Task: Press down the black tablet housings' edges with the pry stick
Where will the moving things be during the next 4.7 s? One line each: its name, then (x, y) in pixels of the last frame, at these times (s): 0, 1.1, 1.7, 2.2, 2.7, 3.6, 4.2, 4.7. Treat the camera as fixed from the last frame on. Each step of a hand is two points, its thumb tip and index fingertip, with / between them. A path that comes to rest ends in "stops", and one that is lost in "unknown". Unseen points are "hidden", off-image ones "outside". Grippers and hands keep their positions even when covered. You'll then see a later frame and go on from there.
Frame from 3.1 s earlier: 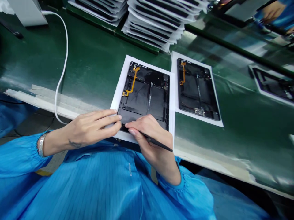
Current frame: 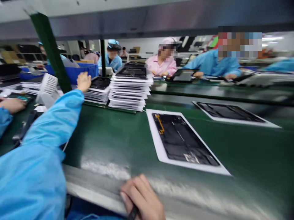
black pry stick: (133, 213) (174, 165) outside outside outside outside outside hidden
black tablet housing on white sheet: (180, 137) (174, 135) (147, 163) (145, 162) (148, 164) (147, 165) (147, 163) (145, 160)
left hand: (93, 75)/(89, 74) (155, 152)/(153, 156) (111, 209)/(111, 210) (121, 186)/(120, 188) (124, 190)/(123, 190) (117, 186)/(117, 190) (107, 193)/(117, 187) (110, 196)/(119, 187)
right hand: (126, 191)/(121, 200) (181, 162)/(172, 161) (145, 210)/(132, 210) outside/(142, 203) (130, 196)/(126, 196) (132, 199)/(121, 190) (127, 202)/(118, 191) (135, 201)/(129, 176)

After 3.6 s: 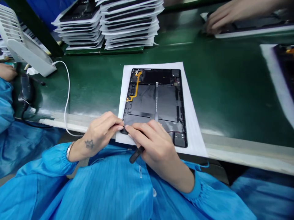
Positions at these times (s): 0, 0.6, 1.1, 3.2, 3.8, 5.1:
black pry stick: (137, 154) (131, 154) hidden hidden (151, 166) (174, 147)
black tablet housing on white sheet: (155, 106) (157, 104) (146, 104) (130, 107) (135, 105) (136, 104)
left hand: (122, 125)/(123, 127) (114, 131)/(123, 126) (116, 132)/(125, 125) (110, 130)/(120, 125) (113, 131)/(124, 126) (118, 133)/(129, 128)
right hand: (137, 132)/(126, 127) (133, 134)/(124, 129) (139, 132)/(133, 115) unknown

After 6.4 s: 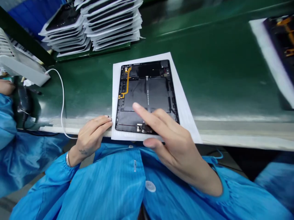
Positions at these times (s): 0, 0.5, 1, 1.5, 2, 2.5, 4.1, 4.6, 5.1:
black pry stick: hidden hidden hidden hidden hidden (133, 138) hidden (169, 159) (180, 148)
black tablet housing on white sheet: (145, 98) (145, 99) (145, 99) (149, 94) (150, 95) (144, 98) (46, 4) hidden hidden
black tablet housing on white sheet: (284, 49) (284, 49) (284, 49) (284, 49) (284, 49) (284, 49) (284, 49) (284, 49) outside
left hand: (102, 127)/(113, 124) (105, 132)/(115, 129) (109, 135)/(116, 132) (112, 137)/(116, 133) (110, 138)/(117, 133) (109, 134)/(114, 136) outside unknown
right hand: (140, 137)/(134, 106) (133, 126)/(119, 121) (130, 127)/(118, 124) (122, 128)/(122, 128) (119, 128)/(123, 129) (126, 141)/(130, 132) unknown

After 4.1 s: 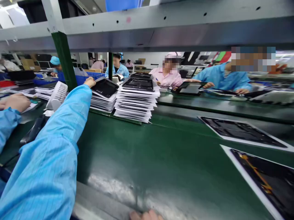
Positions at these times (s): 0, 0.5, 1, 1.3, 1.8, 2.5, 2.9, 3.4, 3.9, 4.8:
black tablet housing on white sheet: (105, 87) hidden hidden hidden hidden (104, 99) stops
black tablet housing on white sheet: (269, 183) (269, 183) (283, 200) (279, 204) (210, 194) (148, 173) (149, 176) stops

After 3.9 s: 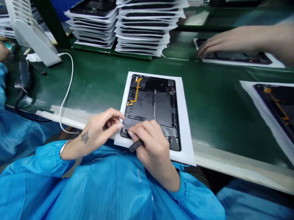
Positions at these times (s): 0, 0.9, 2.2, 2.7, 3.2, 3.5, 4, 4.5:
black pry stick: (136, 145) (134, 157) hidden hidden hidden hidden hidden hidden
black tablet housing on white sheet: (153, 110) (151, 111) (152, 107) (157, 109) (160, 108) (159, 107) (158, 108) (151, 107)
left hand: (122, 125)/(124, 120) (122, 127)/(123, 129) (119, 133)/(126, 124) (121, 135)/(128, 119) (121, 135)/(128, 119) (122, 136)/(127, 120) (122, 136)/(127, 118) (112, 133)/(122, 129)
right hand: (134, 131)/(128, 134) (133, 137)/(125, 132) (145, 134)/(132, 120) (134, 134)/(123, 127) (132, 134)/(126, 129) (127, 135)/(126, 131) (128, 135)/(128, 135) unknown

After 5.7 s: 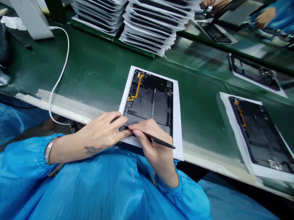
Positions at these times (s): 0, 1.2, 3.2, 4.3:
black pry stick: (154, 139) (181, 160) hidden hidden
black tablet housing on white sheet: (149, 105) (173, 110) outside hidden
black tablet housing on white sheet: (260, 133) (260, 133) (260, 133) outside
left hand: (121, 132)/(130, 129) (125, 135)/(132, 132) outside (160, 95)/(168, 92)
right hand: (135, 128)/(129, 132) (157, 144)/(148, 140) (131, 125)/(132, 132) outside/(270, 169)

